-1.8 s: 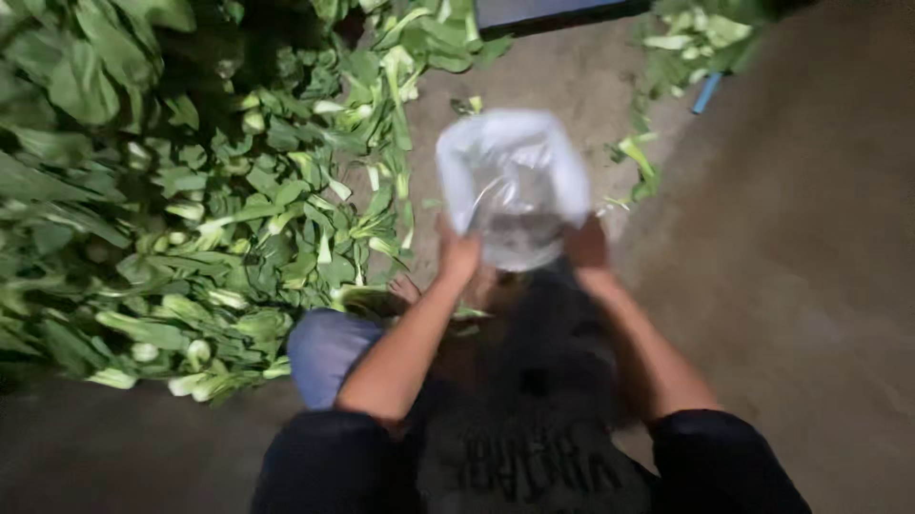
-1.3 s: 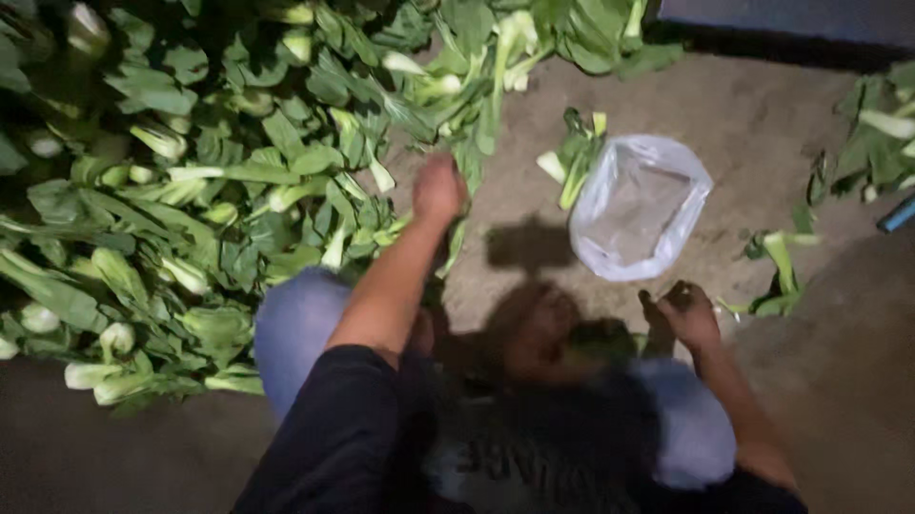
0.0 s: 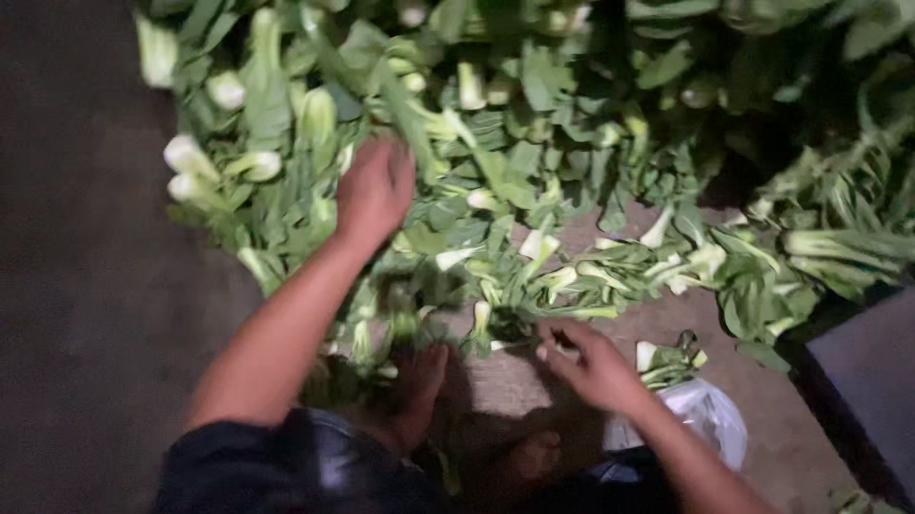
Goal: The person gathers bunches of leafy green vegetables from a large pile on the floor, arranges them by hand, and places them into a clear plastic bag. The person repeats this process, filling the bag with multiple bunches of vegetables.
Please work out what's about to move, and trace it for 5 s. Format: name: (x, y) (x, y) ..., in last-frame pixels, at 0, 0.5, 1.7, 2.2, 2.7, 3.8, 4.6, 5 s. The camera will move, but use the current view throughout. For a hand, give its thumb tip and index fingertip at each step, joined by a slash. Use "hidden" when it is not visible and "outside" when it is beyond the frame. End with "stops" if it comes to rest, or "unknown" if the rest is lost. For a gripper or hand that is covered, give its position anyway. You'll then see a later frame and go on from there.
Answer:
bunch of bok choy: hidden hidden (521, 346) (629, 499) (619, 468) (559, 392) (371, 238) (394, 273)
left hand: (407, 156)/(398, 152) outside (496, 357)/(546, 268) (423, 10)/outside (178, 43)/outside outside (345, 244)/(364, 148) (357, 240)/(391, 181)
right hand: (542, 351)/(541, 321) (569, 332)/(581, 307) (468, 392)/(541, 339) outside/(742, 476) (659, 473)/(676, 457) (527, 392)/(590, 353) (380, 237)/(466, 151) (429, 268)/(472, 226)

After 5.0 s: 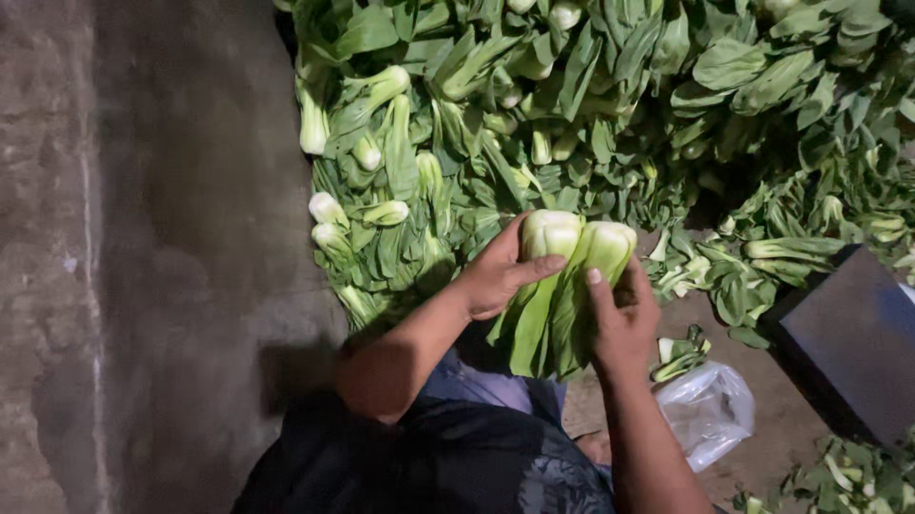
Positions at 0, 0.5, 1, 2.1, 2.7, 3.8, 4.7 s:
bunch of bok choy: (568, 283) (598, 293) (639, 349) (691, 321) (589, 308) (716, 438) (702, 406)
left hand: (558, 258)/(561, 220) (563, 232)/(567, 217) (468, 104)/(442, 77) (495, 198)/(524, 120) (571, 294)/(589, 245) (439, 46)/(431, 27) (417, 239)/(409, 232)
right hand: (596, 276)/(614, 247) (585, 302)/(630, 267) (621, 350)/(667, 320) (645, 341)/(723, 311) (593, 324)/(651, 284) (681, 444)/(724, 428) (667, 413)/(723, 391)

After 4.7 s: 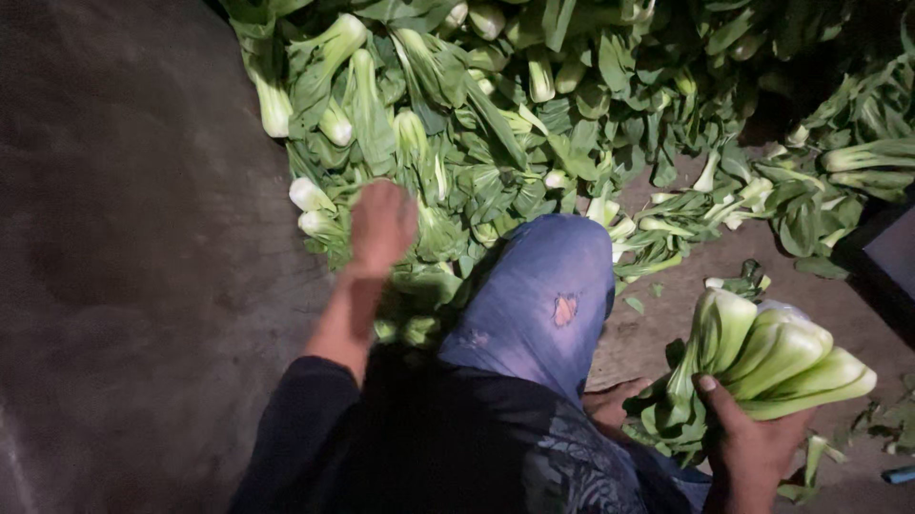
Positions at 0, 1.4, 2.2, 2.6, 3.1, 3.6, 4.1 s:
bunch of bok choy: (751, 368) (739, 372) (643, 306) (661, 321) (674, 333) (668, 329) (684, 334)
left hand: (418, 204)/(409, 197) (362, 207)/(378, 187) (571, 281)/(596, 247) (595, 293)/(632, 240) (630, 302)/(662, 280) (628, 295)/(665, 267) (650, 296)/(689, 271)
right hand: (706, 378)/(778, 350) (691, 386)/(758, 353) (642, 339)/(690, 290) (664, 356)/(734, 309) (671, 366)/(733, 318) (671, 364)/(736, 313) (679, 362)/(747, 321)

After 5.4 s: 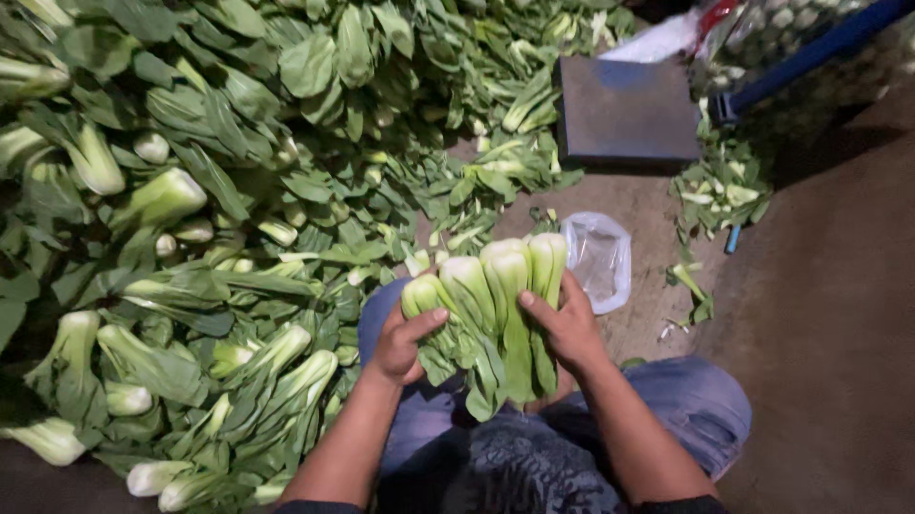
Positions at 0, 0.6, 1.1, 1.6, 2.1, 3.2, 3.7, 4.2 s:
clear plastic bag: (596, 263) (596, 263) (596, 263) (596, 263) (596, 263) (635, 304) stops
bunch of bok choy: (489, 311) (487, 315) (490, 306) (525, 277) (714, 295) (614, 340) (599, 325) (606, 317)
left hand: (443, 312)/(451, 266) (448, 313)/(449, 262) (470, 311)/(445, 255) (510, 276)/(501, 246) (581, 262)/(557, 260) (575, 299)/(573, 280) (568, 300)/(570, 283) (575, 304)/(573, 283)
right hand: (522, 296)/(529, 262) (512, 307)/(527, 271) (512, 292)/(517, 265) (522, 309)/(566, 254) (690, 324)/(723, 298) (607, 375)/(642, 336) (592, 347)/(597, 328) (604, 329)/(601, 303)

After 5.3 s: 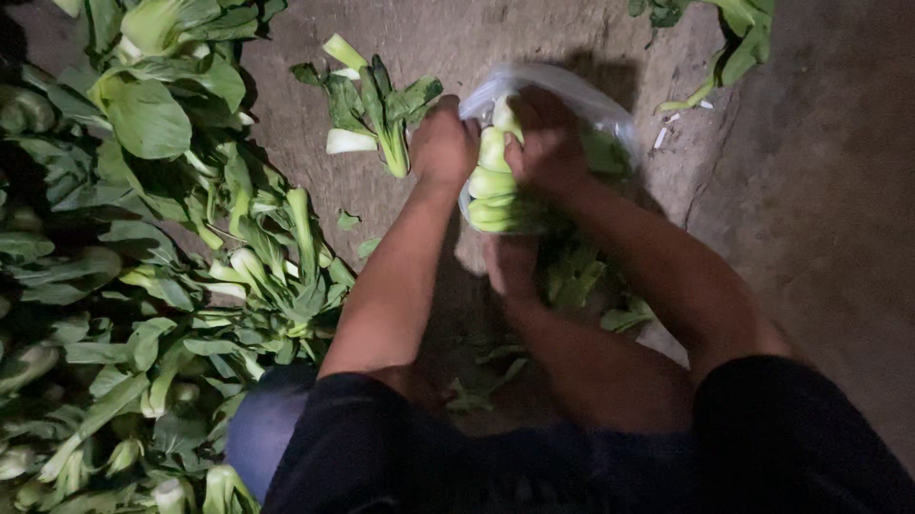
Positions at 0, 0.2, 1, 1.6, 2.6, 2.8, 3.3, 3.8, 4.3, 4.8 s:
clear plastic bag: (543, 146) (546, 143) (529, 159) (527, 161) (526, 140) (529, 138) (489, 144) stops
bunch of bok choy: (518, 168) (520, 167) (536, 160) (538, 160) (539, 133) (542, 134) (498, 149) stops
bunch of bok choy: hidden hidden hidden hidden hidden hidden hidden (188, 470) (173, 453) (159, 389)
left hand: (481, 103)/(461, 95) (486, 99)/(468, 87) (465, 188)/(459, 161) (461, 199)/(449, 185) (467, 177)/(445, 161) (474, 173)/(443, 147) (310, 212)/(303, 204) (275, 309)/(260, 291) (177, 473)/(139, 472) (249, 437)/(206, 446)
right hand: (495, 131)/(501, 78) (495, 131)/(482, 92) (491, 218)/(475, 172) (475, 216)/(488, 195) (472, 207)/(476, 177) (471, 204)/(469, 169) (415, 155)/(407, 129) (6, 211)/outside (182, 478)/(133, 473) (155, 421)/(107, 393)

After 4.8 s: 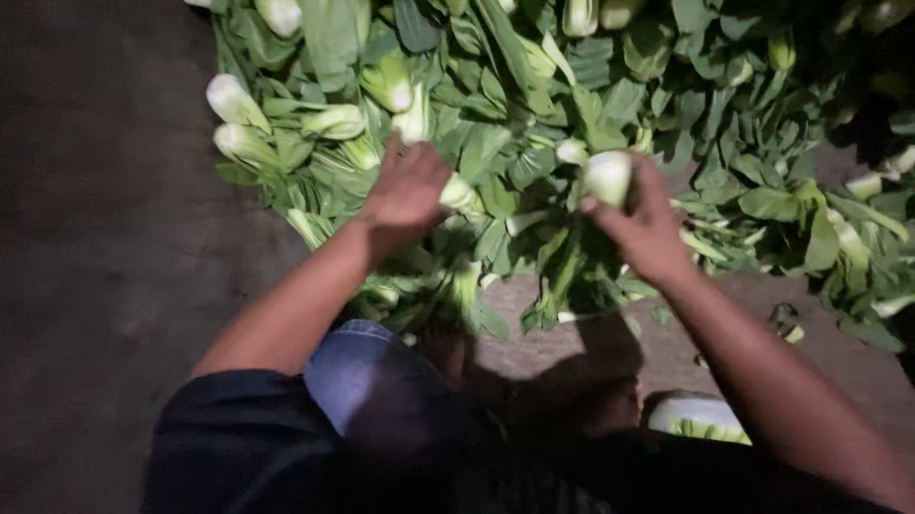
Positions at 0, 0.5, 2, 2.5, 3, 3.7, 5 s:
bunch of bok choy: (600, 197) (614, 62) (632, 133) (765, 349) (680, 303) (860, 250) (615, 95)
left hand: (448, 215)/(445, 169) (575, 57)/outside (438, 189)/(448, 157) (487, 298)/(485, 285) (466, 312)/(495, 294) (605, 182)/(677, 111) (602, 122)/outside
right hand: (590, 201)/(614, 155) (596, 93)/(701, 18) (598, 172)/(695, 18) (713, 372)/(830, 281) (660, 346)/(756, 261) (795, 278)/outside (647, 130)/outside

